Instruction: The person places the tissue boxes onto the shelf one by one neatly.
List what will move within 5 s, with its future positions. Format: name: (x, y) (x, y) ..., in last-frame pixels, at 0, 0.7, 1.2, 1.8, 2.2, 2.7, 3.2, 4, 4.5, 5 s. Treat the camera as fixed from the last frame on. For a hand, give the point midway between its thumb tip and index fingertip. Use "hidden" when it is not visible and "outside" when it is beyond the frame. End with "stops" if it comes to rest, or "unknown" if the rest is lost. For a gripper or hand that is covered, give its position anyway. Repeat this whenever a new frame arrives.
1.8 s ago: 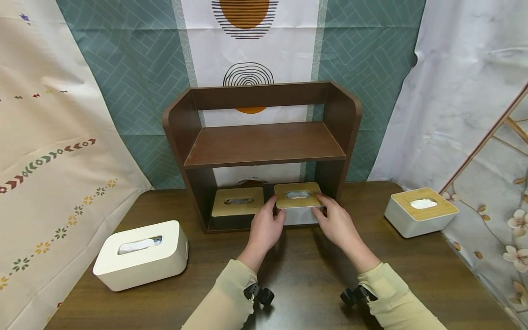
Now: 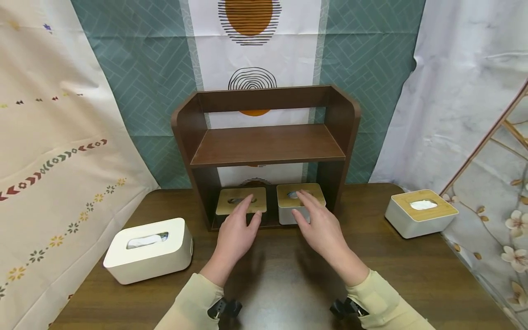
left hand: (254, 204) (223, 209) (195, 212) (164, 220) (144, 224) (119, 231) (105, 241) (106, 249) stops
right hand: (292, 203) (265, 213) (240, 223) (216, 234) (204, 239) (193, 243) (181, 247) (171, 254) stops

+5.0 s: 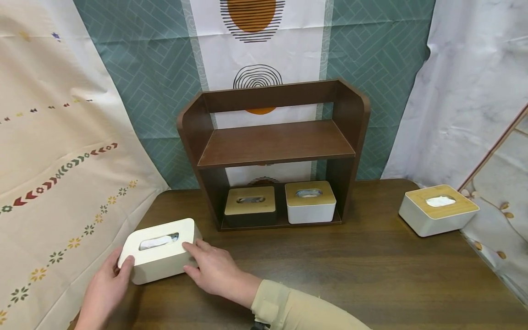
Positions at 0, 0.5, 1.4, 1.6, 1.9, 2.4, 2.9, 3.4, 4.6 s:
cream plastic tissue box: (161, 250) (161, 250) (178, 244) (185, 241) (194, 238) (212, 229) (224, 224) (230, 217) (237, 159)
left hand: (120, 251) (121, 251) (135, 244) (143, 243) (152, 239) (172, 235) (183, 228) (192, 218) (203, 154)
right hand: (181, 257) (182, 256) (201, 246) (209, 244) (219, 241) (239, 230) (255, 223) (265, 216) (283, 158)

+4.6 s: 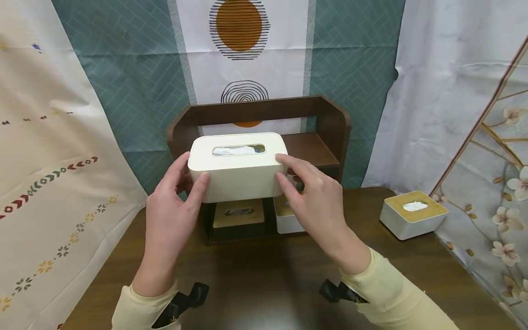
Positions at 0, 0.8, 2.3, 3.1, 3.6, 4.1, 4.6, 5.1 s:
cream plastic tissue box: (238, 166) (235, 153) (228, 147) stops
left hand: (196, 163) (197, 147) (193, 150) (193, 152) (199, 162) (209, 173) (225, 181) (241, 189)
right hand: (275, 167) (265, 148) (253, 142) (254, 142) (260, 149) (270, 165) (282, 178) (298, 187)

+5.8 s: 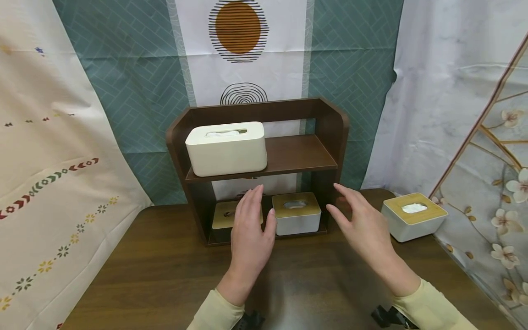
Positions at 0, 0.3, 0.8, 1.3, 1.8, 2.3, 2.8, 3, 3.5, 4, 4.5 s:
left hand: (266, 199) (277, 203) (295, 209) (312, 213) (329, 217) (343, 219) (354, 219) (358, 220) (367, 220) (376, 223) (382, 224)
right hand: (329, 197) (344, 197) (367, 198) (386, 195) (404, 195) (415, 196) (422, 199) (423, 200) (427, 203) unknown

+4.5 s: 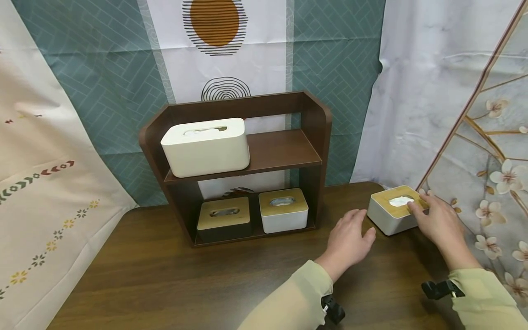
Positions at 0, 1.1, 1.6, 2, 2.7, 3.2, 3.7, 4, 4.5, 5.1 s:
white tissue box with bamboo lid: (398, 210) (394, 214) (392, 218) (391, 219) (382, 226) (374, 231) (367, 233) (364, 232) stops
left hand: (368, 220) (365, 221) (364, 222) (365, 223) (359, 228) (356, 232) (350, 232) (346, 230) (345, 228) (343, 227)
right hand: (417, 196) (413, 203) (411, 204) (410, 208) (405, 212) (398, 216) (391, 219) (387, 221) (387, 223) (387, 229)

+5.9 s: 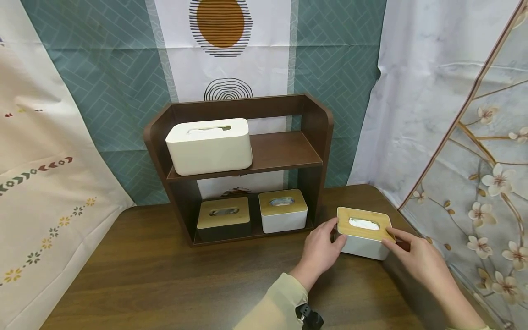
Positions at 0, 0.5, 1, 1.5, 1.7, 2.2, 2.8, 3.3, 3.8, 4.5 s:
white tissue box with bamboo lid: (364, 232) (363, 233) (363, 234) (364, 234) (366, 233) (367, 229) (366, 224) (357, 219) (343, 209) (326, 192)
left hand: (341, 228) (341, 228) (340, 229) (341, 229) (341, 228) (343, 223) (340, 219) (330, 213) (315, 204) (296, 190)
right hand: (384, 233) (384, 234) (384, 234) (385, 235) (386, 234) (389, 230) (393, 225) (382, 220) (369, 209) (354, 191)

